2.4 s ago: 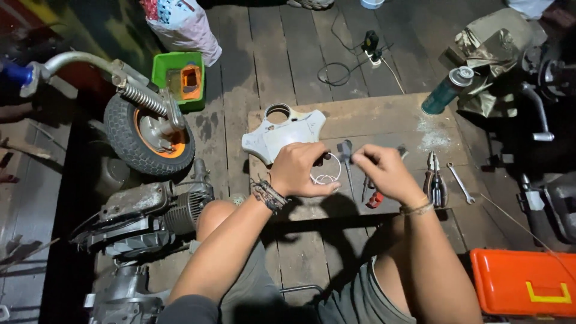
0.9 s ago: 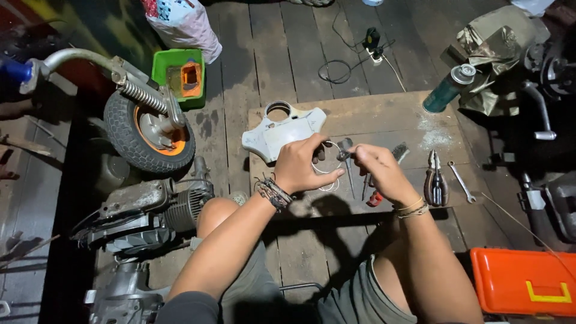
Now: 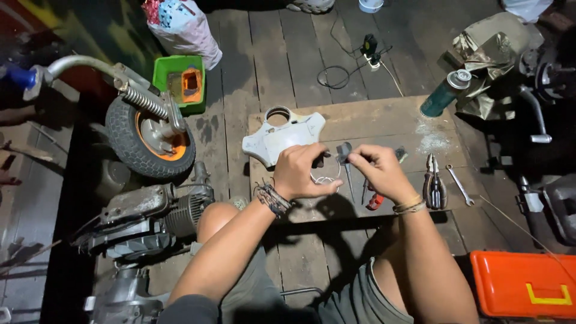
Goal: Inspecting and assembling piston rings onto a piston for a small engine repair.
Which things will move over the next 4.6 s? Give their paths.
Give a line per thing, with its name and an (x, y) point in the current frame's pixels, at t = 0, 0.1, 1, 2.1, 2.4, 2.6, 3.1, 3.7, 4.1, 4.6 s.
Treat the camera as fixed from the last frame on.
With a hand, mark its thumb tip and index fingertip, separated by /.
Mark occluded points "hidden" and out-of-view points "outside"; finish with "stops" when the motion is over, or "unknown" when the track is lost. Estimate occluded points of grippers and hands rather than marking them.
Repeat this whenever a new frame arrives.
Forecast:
small dark strip of sandpaper: (346, 157) (355, 147) (347, 161) (345, 161) (345, 162) (361, 151) (356, 144) (353, 148) (350, 148) (345, 158)
left hand: (340, 182)/(327, 152) (340, 182)/(327, 154) (341, 183)/(327, 155) (341, 186)/(326, 156) (341, 185)/(328, 156) (340, 185)/(326, 155) (343, 184)/(330, 151) (343, 174)/(332, 135) (337, 172)/(327, 142) (337, 176)/(329, 149)
right hand: (352, 156)/(351, 166) (360, 147)/(359, 154) (352, 160)/(351, 168) (351, 159)/(354, 167) (352, 162)/(354, 168) (363, 146)/(363, 156) (360, 151)/(353, 150) (341, 155)/(343, 157) (371, 143)/(353, 153) (353, 158)/(355, 162)

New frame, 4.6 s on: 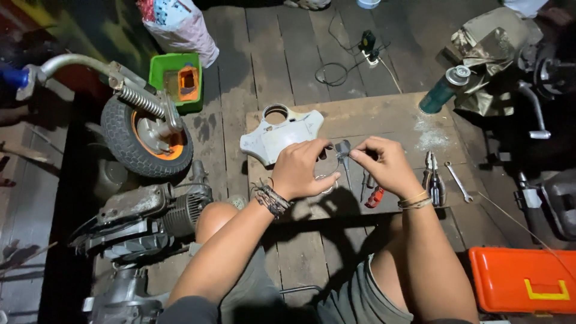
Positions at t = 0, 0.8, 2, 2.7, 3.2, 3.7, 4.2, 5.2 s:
small dark strip of sandpaper: (346, 155) (361, 143) (350, 149) (352, 145) (344, 158) (358, 142) (344, 156) (367, 134)
right hand: (353, 155)/(356, 159) (370, 145)/(371, 149) (357, 151)/(356, 154) (358, 147)/(359, 147) (350, 158)/(351, 160) (366, 144)/(369, 143) (354, 157)/(351, 155) (376, 136)/(372, 142)

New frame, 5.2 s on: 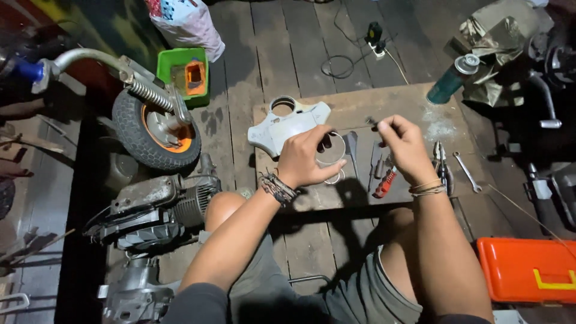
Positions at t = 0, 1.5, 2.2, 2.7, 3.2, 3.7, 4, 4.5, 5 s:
small dark strip of sandpaper: (373, 123) (363, 135) (362, 134) (344, 150) (363, 135) (378, 131) (369, 134) (358, 133) (349, 138)
right hand: (381, 125)/(377, 131) (372, 136)/(368, 142) (372, 136)/(369, 141) (350, 151)/(350, 155) (370, 137)/(372, 136) (388, 135)/(387, 133) (376, 136)/(378, 134) (365, 138)/(371, 139) (360, 139)/(358, 141)

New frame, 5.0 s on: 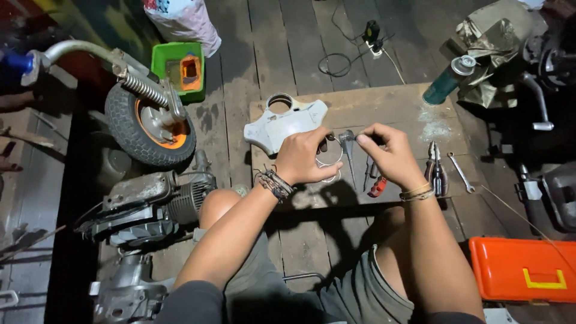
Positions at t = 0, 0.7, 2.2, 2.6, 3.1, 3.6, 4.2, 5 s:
small dark strip of sandpaper: (350, 137) (354, 136) (347, 150) (349, 142) (358, 128) (351, 147) (364, 129) (358, 143)
left hand: (338, 167)/(329, 139) (336, 164)/(326, 136) (344, 167)/(334, 135) (344, 163)/(334, 135) (343, 166)/(332, 136) (340, 165)/(331, 136) (343, 163)/(331, 134) (344, 167)/(342, 121)
right hand: (361, 138)/(359, 139) (365, 138)/(362, 140) (353, 150)/(355, 152) (358, 143)/(357, 143) (369, 130)/(372, 128) (359, 151)/(355, 148) (375, 133)/(375, 132) (351, 150)/(352, 151)

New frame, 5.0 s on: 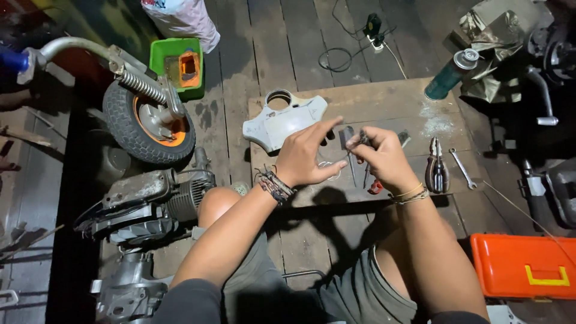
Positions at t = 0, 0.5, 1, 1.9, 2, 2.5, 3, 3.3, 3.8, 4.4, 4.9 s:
thin metal piston ring: (332, 145) (324, 139) (320, 140) (321, 141) (323, 142) (327, 146) (317, 134) (328, 139) (324, 139) (321, 146) (326, 151)
small dark strip of sandpaper: (357, 140) (350, 135) (353, 127) (357, 133) (345, 144) (358, 128) (358, 117) (346, 128) (350, 128) (363, 129) (359, 136)
left hand: (343, 164)/(340, 118) (341, 155)/(323, 119) (336, 154)/(320, 128) (336, 155)/(320, 129) (336, 157)/(322, 131) (338, 163)/(322, 135) (312, 117)/(320, 155) (317, 118)/(326, 158) (316, 123)/(326, 132) (325, 134)/(324, 147) (331, 139)/(331, 151)
right hand: (350, 147)/(351, 148) (343, 141)/(344, 139) (362, 130)/(359, 133) (365, 136)/(360, 132) (352, 143)/(348, 140) (367, 131)/(367, 127) (361, 127)/(353, 126) (339, 139)/(339, 135) (341, 140)/(341, 143) (371, 125)/(369, 135) (367, 134)/(371, 132)

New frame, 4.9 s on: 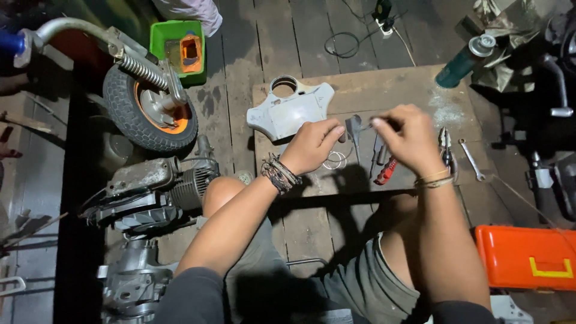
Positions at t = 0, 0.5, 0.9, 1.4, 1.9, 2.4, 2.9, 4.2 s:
thin metal piston ring: (333, 140) (335, 144) (335, 142) (334, 143) (334, 142) (342, 129) (334, 132) (334, 140)
small dark strip of sandpaper: (367, 125) (358, 134) (366, 132) (368, 121) (354, 128) (379, 113) (360, 124) (359, 122)
left hand: (339, 127)/(338, 141) (339, 130)/(334, 144) (340, 132)/(332, 146) (337, 129)/(333, 143) (337, 128)/(333, 143) (354, 152)/(344, 102) (346, 148)/(337, 116) (349, 155)/(337, 122)
right hand: (376, 124)/(379, 121) (365, 133)/(372, 122) (372, 133)/(375, 122) (377, 118)/(381, 111) (351, 138)/(350, 135) (361, 119)/(360, 120) (371, 127)/(355, 117) (372, 116)/(372, 124)

